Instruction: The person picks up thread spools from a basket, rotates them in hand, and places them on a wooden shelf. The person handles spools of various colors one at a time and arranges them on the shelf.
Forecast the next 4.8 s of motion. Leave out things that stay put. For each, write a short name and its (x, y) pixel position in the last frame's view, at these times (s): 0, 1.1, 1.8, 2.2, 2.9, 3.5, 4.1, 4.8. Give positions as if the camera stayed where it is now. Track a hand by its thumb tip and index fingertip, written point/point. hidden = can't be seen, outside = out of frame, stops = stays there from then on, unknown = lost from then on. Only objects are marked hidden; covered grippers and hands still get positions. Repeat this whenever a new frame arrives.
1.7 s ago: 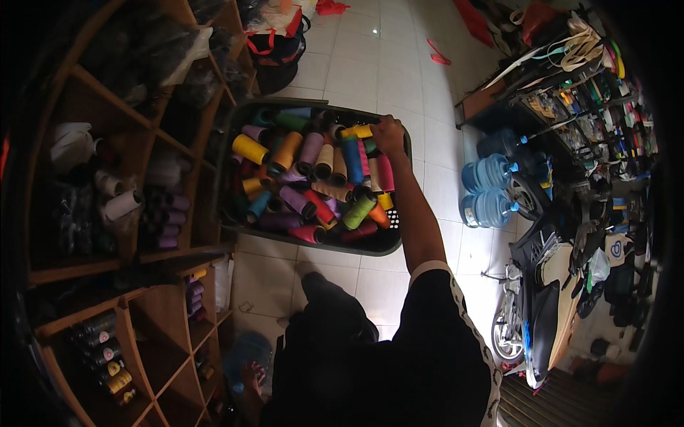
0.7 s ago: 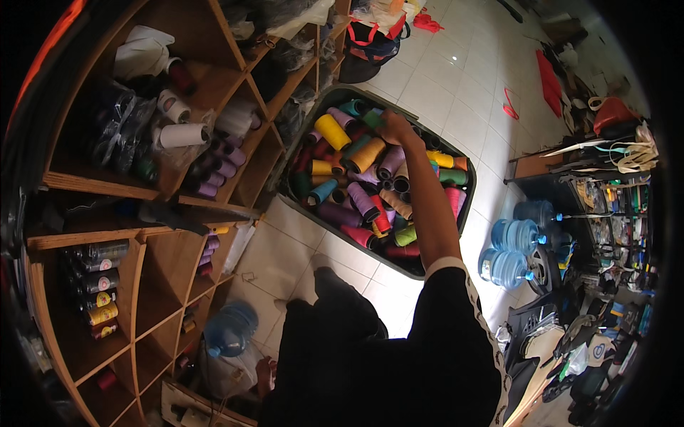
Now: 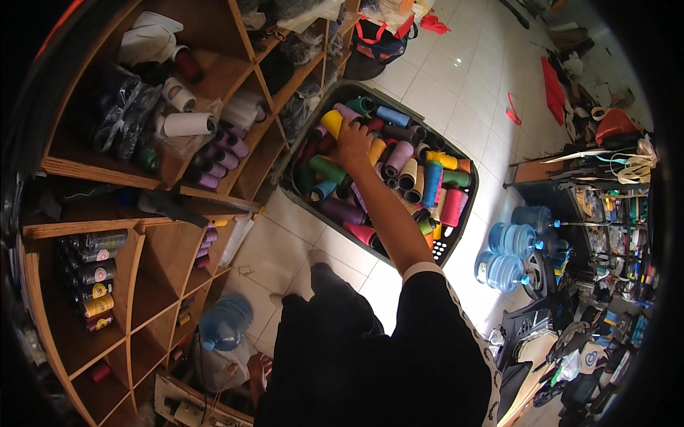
lavender thread spool: (346, 112) (342, 112) (215, 294) (171, 312) (166, 333) (165, 336) (165, 347) (146, 363)
yellow thread spool: (333, 124) (393, 123) stops
left hand: (261, 352)/(263, 354) (260, 351)/(260, 352) (225, 314)/(218, 261) (175, 317)/(164, 290) (181, 337)/(158, 310) (177, 342)/(161, 315) (155, 356)/(164, 311) (156, 375)/(133, 328)
right hand: (335, 146)/(346, 123) (342, 123)/(359, 105) (253, 318)/(263, 288) (225, 341)/(202, 306) (188, 316)/(196, 312) (188, 334)/(192, 331) (196, 339)/(184, 331) (209, 391)/(169, 352)

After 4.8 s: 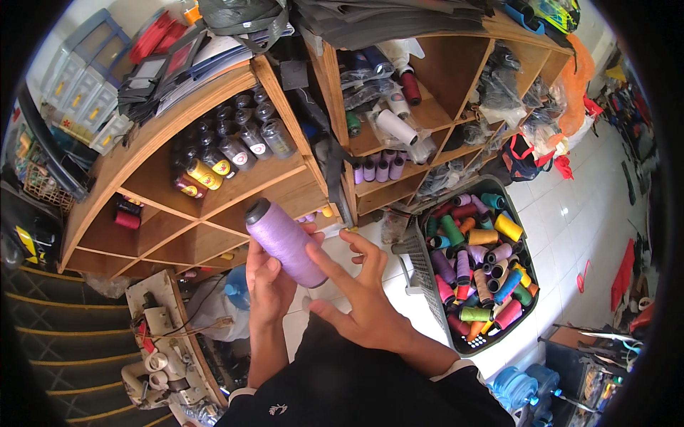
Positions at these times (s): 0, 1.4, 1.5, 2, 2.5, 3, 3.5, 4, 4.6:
lavender thread spool: (285, 243) (144, 226) (139, 217) (138, 204) (135, 207) (138, 206) (132, 212) stops
left hand: (277, 260)/(277, 213) (147, 234)/(141, 230) (139, 225)/(136, 224) (136, 212)/(136, 214) (147, 223)/(143, 217) (152, 226)/(148, 216) (148, 234)/(143, 224) (226, 285)/(255, 281) (259, 318)/(262, 321)
right hand: (309, 307)/(311, 253) (151, 234)/(151, 219) (146, 224)/(146, 208) (144, 209)/(144, 194) (154, 218)/(149, 214) (158, 220)/(153, 214) (151, 227)/(147, 222) (233, 304)/(232, 286) (381, 333)/(383, 334)

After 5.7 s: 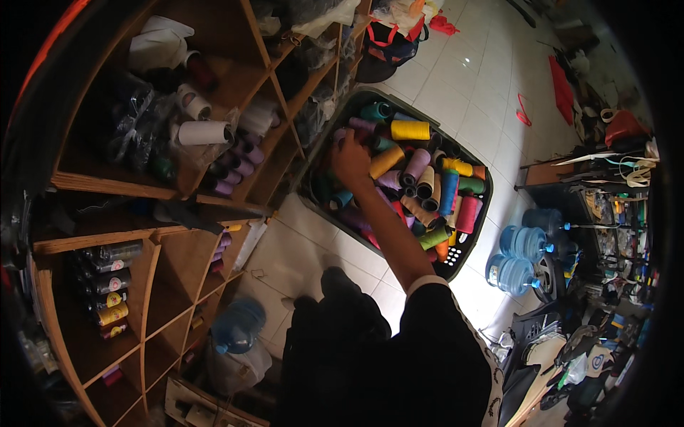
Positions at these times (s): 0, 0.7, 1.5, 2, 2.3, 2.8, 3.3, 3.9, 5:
pink thread spool: (468, 213) (468, 213) (468, 213) (468, 213) (468, 213) (468, 213) (468, 213) (468, 213) (490, 213)
mauve thread spool: (416, 167) (416, 167) (441, 147) (445, 148) (445, 148) (445, 148) (445, 148) (445, 148) hidden
purple thread spool: (382, 205) (382, 205) (382, 205) (382, 205) (379, 197) (336, 156) (333, 148) stops
light purple thread spool: (342, 136) (331, 158) hidden hidden hidden hidden hidden hidden hidden
left hand: (271, 366)/(276, 366) (264, 358)/(268, 358) (258, 346)/(261, 344) (269, 350)/(271, 351) (263, 339)/(264, 339) (269, 351)/(273, 351) (272, 356)/(277, 356) (263, 348)/(267, 347) (268, 320)/(266, 317)
right hand: (335, 148)/(349, 135) (332, 182)/(339, 158) (422, 155)/(440, 144) (391, 214)/(404, 199) (380, 215)/(395, 200) (341, 190)/(342, 177) (321, 181)/(322, 174) (345, 174)/(349, 160) (477, 213)/(470, 211)

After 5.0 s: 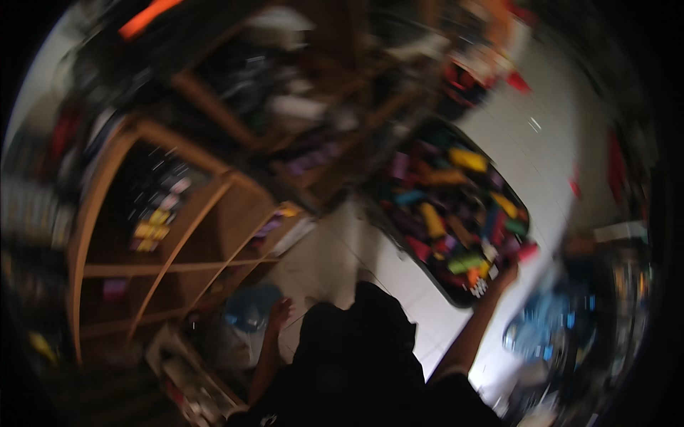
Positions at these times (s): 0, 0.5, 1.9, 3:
pink thread spool: (524, 253) (267, 268) (138, 352) (119, 365)
left hand: (291, 300)/(290, 298) (277, 292)/(270, 267) (168, 350)/(149, 340) (143, 364)/(136, 346)
right hand: (512, 253)/(506, 251) (295, 282)/(296, 242) (152, 349)/(147, 343) (140, 359)/(137, 354)

